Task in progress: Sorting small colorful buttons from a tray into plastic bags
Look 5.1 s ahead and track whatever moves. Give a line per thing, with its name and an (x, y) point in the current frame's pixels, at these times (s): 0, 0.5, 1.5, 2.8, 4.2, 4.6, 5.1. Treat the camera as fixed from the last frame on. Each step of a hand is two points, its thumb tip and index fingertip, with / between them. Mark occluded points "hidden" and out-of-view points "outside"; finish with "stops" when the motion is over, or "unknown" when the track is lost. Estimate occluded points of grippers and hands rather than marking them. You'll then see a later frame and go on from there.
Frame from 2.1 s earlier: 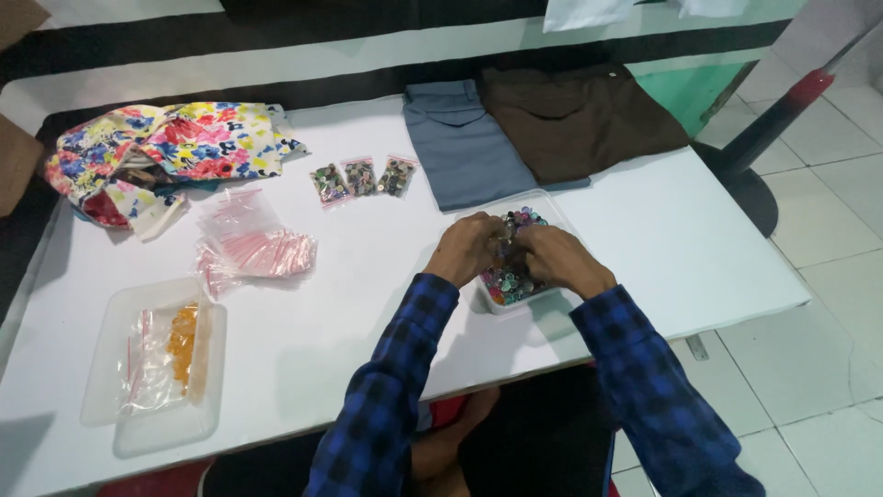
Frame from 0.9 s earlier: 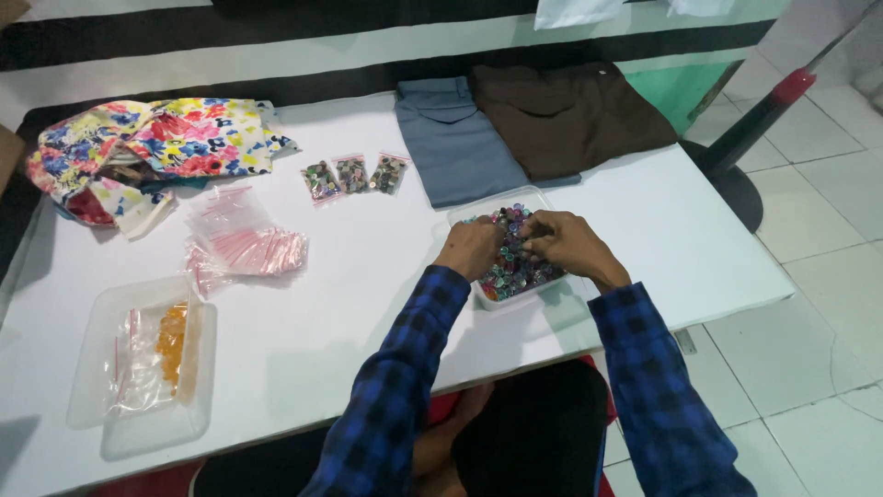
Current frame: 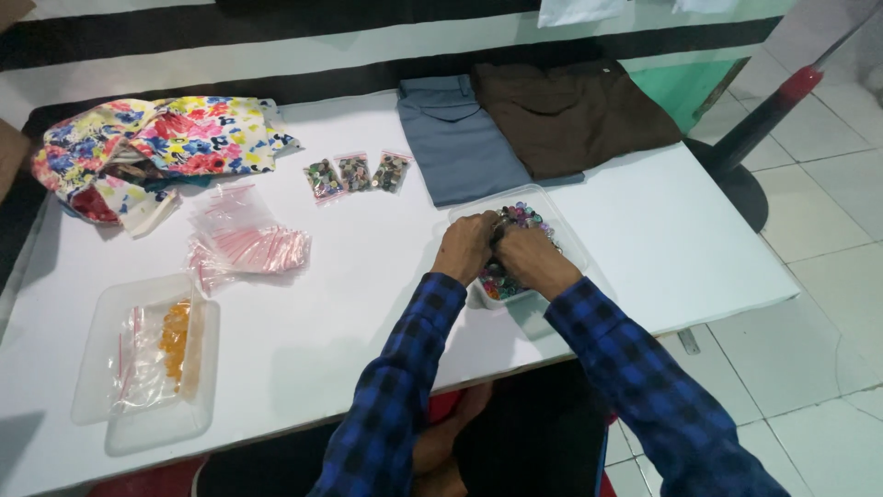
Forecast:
bunch of orange buttons: hidden hidden hidden (494, 206) hidden (378, 289) (383, 291)
left hand: (485, 232)/(493, 225) (499, 213)/(505, 207) (494, 211)/(495, 203) (495, 202)/(498, 191) (383, 295)/(388, 285) (380, 300)/(378, 283) (378, 302)/(376, 278)
right hand: (505, 251)/(510, 256) (510, 218)/(503, 219) (501, 250)/(488, 243) (506, 210)/(503, 204) (390, 287)/(388, 279) (388, 295)/(386, 277) (390, 297)/(388, 270)

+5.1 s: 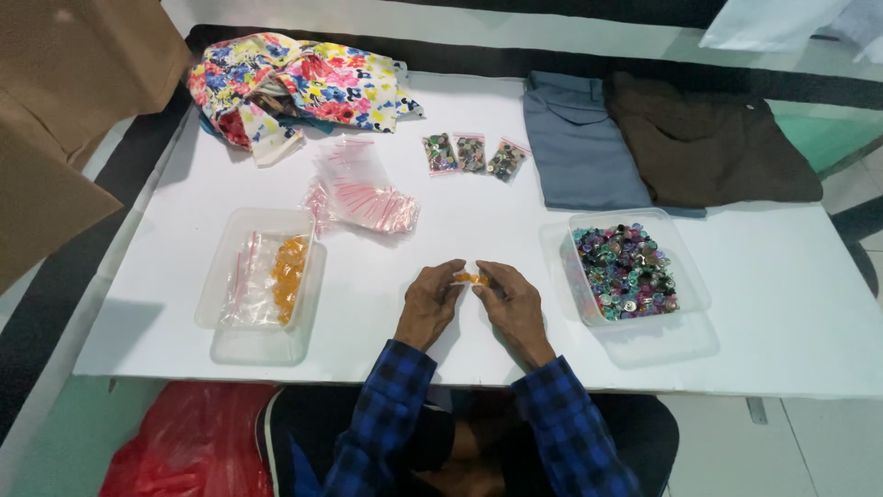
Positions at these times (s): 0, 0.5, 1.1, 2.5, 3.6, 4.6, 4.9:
bunch of orange buttons: (468, 279) (472, 279) (487, 280) stops
left hand: (458, 288)/(463, 265) (457, 286)/(461, 267) (511, 273)/(516, 253) (596, 243)/(593, 252) (597, 234)/(591, 233) (588, 232)/(596, 217) (588, 235)/(593, 219)
right hand: (474, 286)/(478, 261) (478, 289)/(483, 266) (588, 294)/(591, 281) (652, 257)/(644, 245) (621, 265)/(625, 246) (609, 247)/(605, 240) (598, 254)/(599, 250)

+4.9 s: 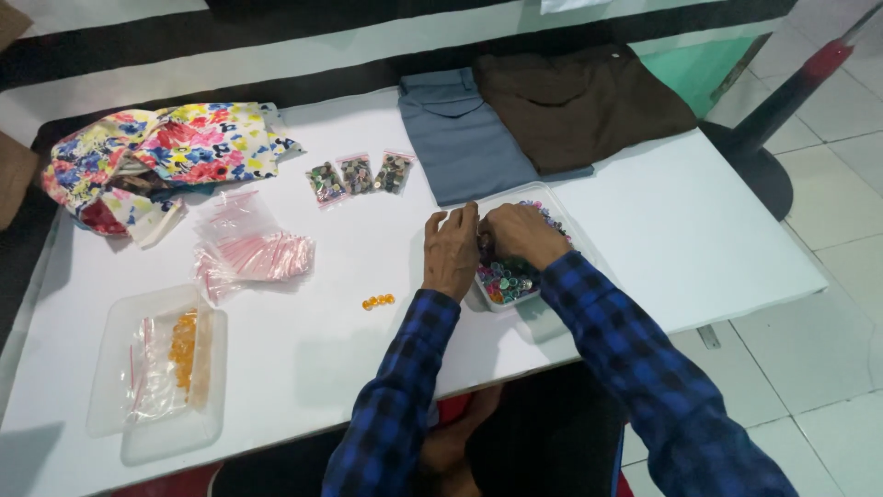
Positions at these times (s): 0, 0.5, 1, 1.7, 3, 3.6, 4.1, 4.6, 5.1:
right hand: (493, 242)/(496, 237) (498, 230)/(491, 222) (496, 233)/(489, 223) (498, 241)/(499, 236) (491, 232)/(503, 223) (494, 231)/(497, 222) (493, 227)/(499, 221) (502, 214)/(499, 216) (501, 217)/(501, 216)

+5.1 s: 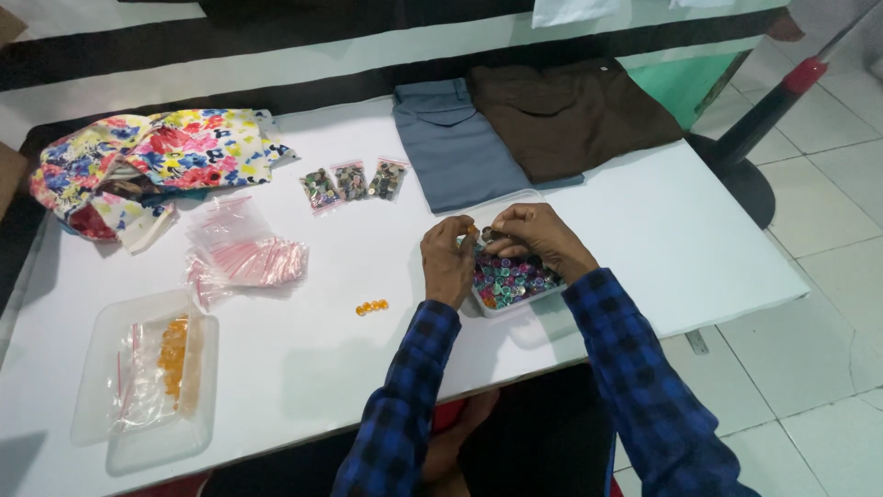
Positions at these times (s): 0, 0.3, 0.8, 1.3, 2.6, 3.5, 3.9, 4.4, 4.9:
bunch of orange buttons: (472, 231) (471, 227) (470, 221) (470, 222) (468, 219) (386, 258) (377, 319) stops
left hand: (475, 232)/(473, 225) (475, 230)/(471, 224) (472, 221)/(465, 209) (471, 224)/(468, 213) (472, 221)/(466, 209) (397, 266)/(389, 251) (385, 325)/(379, 318) (381, 332)/(368, 310) (382, 327)/(377, 307)
right hand: (492, 225)/(492, 224) (499, 223)/(495, 218) (503, 246)/(488, 250) (494, 242)/(485, 240) (482, 220)/(481, 218) (410, 256)/(405, 249) (391, 321)/(390, 315) (394, 327)/(393, 297) (389, 325)/(386, 299)

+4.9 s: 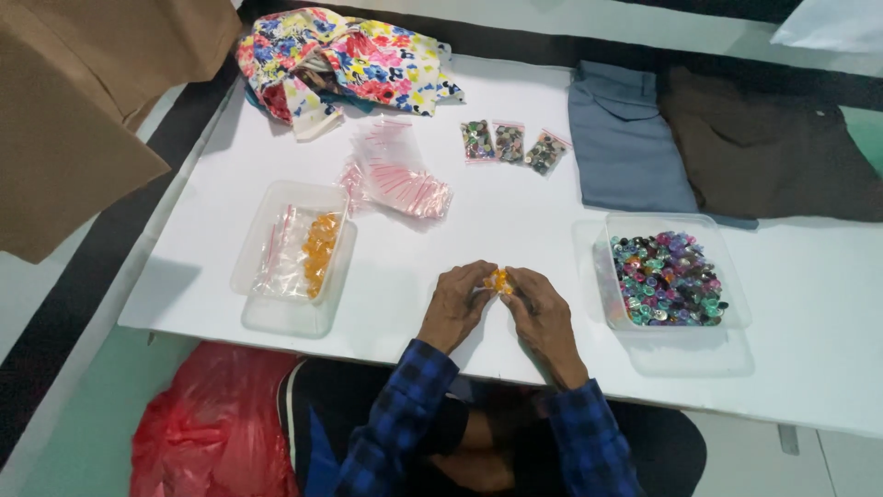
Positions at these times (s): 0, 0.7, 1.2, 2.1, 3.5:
small clear zip bag: hidden hidden hidden (424, 156) (481, 239)
left hand: (492, 293)/(496, 273) (425, 232)/(419, 210) (422, 218)/(399, 170) (420, 215)/(394, 157) (489, 239)/(485, 239)
right hand: (502, 294)/(507, 268) (476, 223)/(478, 215) (420, 161)/(414, 137) (430, 147)/(424, 143) (493, 261)/(495, 228)

